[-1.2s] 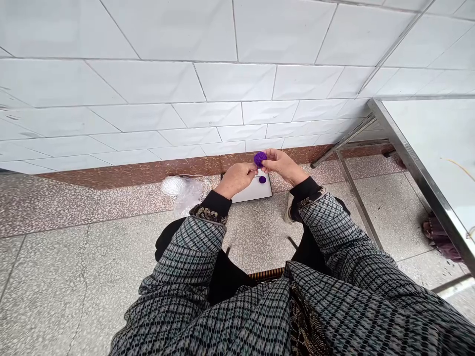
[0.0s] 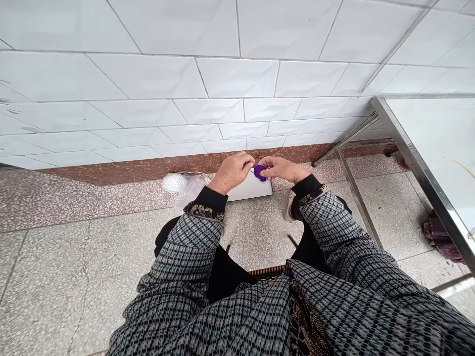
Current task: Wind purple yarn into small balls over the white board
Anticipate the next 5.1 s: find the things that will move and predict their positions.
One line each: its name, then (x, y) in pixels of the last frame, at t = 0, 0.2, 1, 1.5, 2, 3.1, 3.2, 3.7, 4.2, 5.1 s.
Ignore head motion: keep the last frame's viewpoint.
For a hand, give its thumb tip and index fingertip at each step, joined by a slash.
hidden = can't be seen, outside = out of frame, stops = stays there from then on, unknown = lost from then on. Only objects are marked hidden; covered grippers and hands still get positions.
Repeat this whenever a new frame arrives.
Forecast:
larger purple yarn ball: (260, 172) (259, 164) (258, 169) (262, 173) (267, 149) (262, 153) (265, 150) (265, 158) (260, 161) (260, 160)
left hand: (251, 163)/(254, 167) (250, 162)/(253, 166) (250, 163)/(253, 167) (257, 167)/(259, 172) (261, 172)/(263, 179) (261, 172)/(264, 176) (261, 176)/(262, 181) (258, 174)/(259, 180) (251, 162)/(252, 167) (255, 163)/(259, 167)
right hand: (259, 176)/(259, 171) (259, 168)/(259, 160) (261, 174)/(259, 164) (263, 176)/(261, 168) (263, 152)/(268, 147) (261, 154)/(267, 149) (264, 151)/(270, 147) (267, 162)/(268, 155) (261, 166)/(259, 154) (261, 162)/(259, 156)

